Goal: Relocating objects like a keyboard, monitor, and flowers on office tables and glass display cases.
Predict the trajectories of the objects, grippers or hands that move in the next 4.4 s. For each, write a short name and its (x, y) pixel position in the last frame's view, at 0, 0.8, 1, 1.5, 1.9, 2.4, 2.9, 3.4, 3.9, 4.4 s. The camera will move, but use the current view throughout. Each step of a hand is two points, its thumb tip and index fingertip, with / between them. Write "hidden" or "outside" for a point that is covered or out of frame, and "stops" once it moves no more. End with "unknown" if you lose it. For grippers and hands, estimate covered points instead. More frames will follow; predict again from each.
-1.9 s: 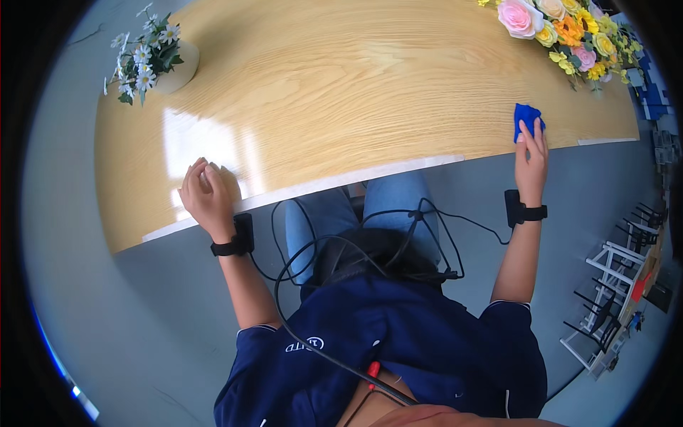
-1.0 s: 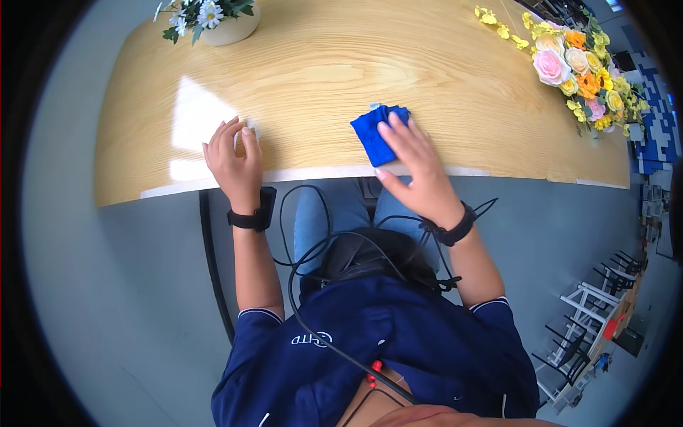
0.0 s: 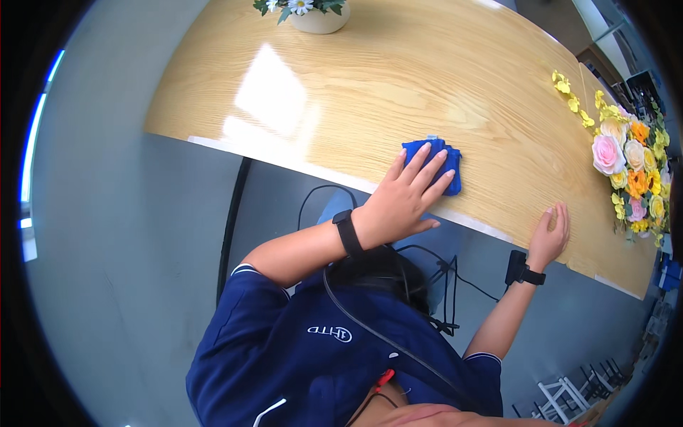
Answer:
blue cleaning cloth: (434, 164) (438, 166) (438, 165) (434, 165) (437, 163) (437, 162) (437, 161) (402, 147) (382, 143) (382, 143)
left hand: (435, 221)/(450, 171) (426, 188)/(438, 161) (424, 183)/(433, 163) (419, 183)/(421, 168) (433, 181)/(435, 170) (440, 194)/(446, 178) (436, 182)/(440, 168) (372, 130)/(376, 125) (319, 100)/(299, 76) (362, 156)/(366, 138)

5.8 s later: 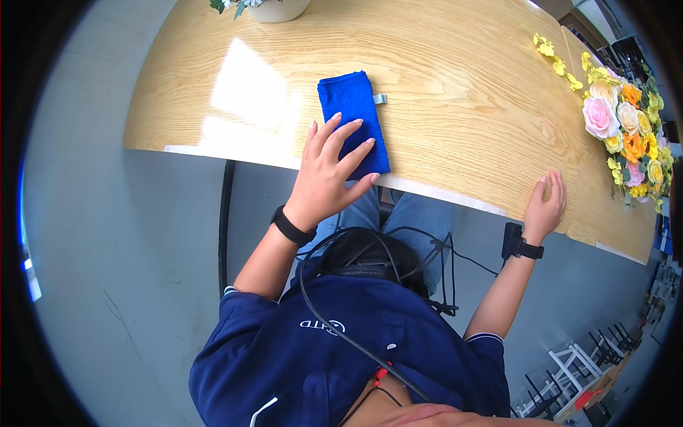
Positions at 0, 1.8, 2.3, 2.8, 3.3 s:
blue cleaning cloth: (354, 121) (354, 124) (355, 125) (356, 135) (354, 130)
left hand: (371, 175)/(373, 144) (346, 177)/(352, 161) (341, 182)/(343, 168) (353, 191)/(357, 178) (359, 170)/(357, 158)

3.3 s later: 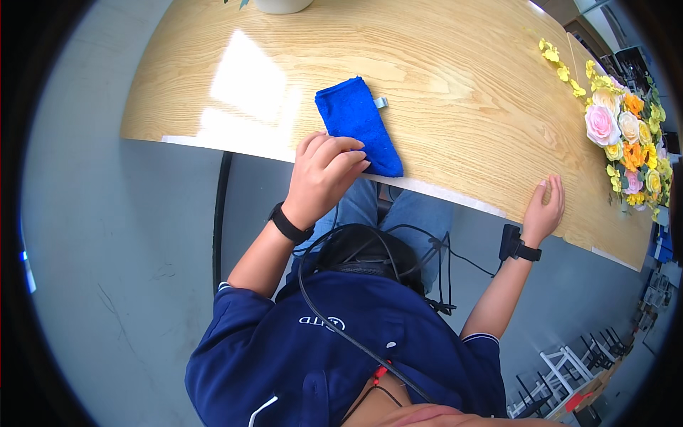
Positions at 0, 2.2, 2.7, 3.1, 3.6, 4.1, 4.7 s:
blue cleaning cloth: (357, 126) (357, 113) (359, 109) (360, 127) (356, 133) (379, 200) (385, 220)
left hand: (361, 166)/(360, 154) (366, 146)/(364, 129) (368, 149)/(365, 124) (368, 187)/(374, 157) (351, 189)/(368, 172) (345, 202)/(360, 191) (351, 206)/(357, 189)

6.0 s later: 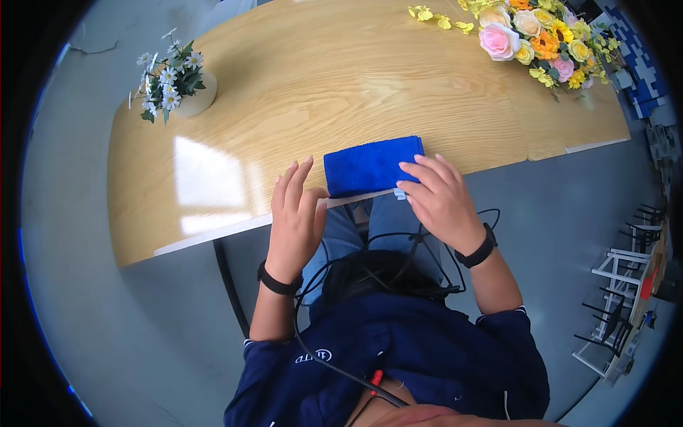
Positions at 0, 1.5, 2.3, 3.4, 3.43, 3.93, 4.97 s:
blue cleaning cloth: (374, 167) (379, 165) (491, 141) (532, 137) stops
left hand: (317, 207)/(320, 199) (319, 214)/(320, 182) (276, 181)/(272, 173) (283, 168)/(267, 146) (284, 167)/(268, 144) (295, 170)/(289, 144) (302, 173)/(296, 146)
right hand: (418, 198)/(410, 189) (338, 220)/(338, 181) (454, 163)/(461, 138) (500, 126)/(512, 113) (499, 126)/(511, 113) (499, 126)/(513, 113) (503, 127)/(517, 113)

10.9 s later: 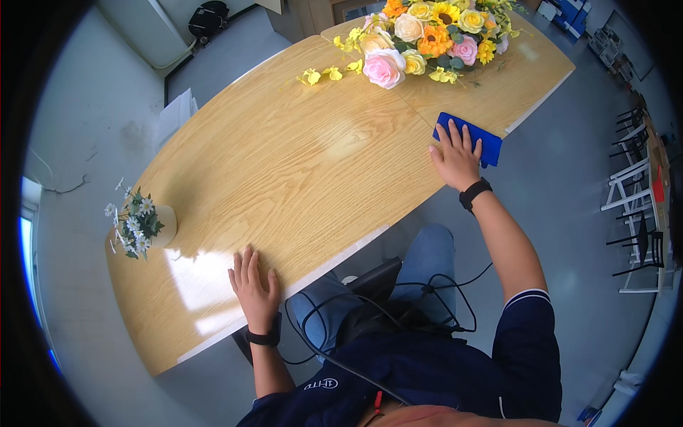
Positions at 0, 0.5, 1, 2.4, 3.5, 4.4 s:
blue cleaning cloth: hidden hidden hidden (461, 132) (537, 170) hidden

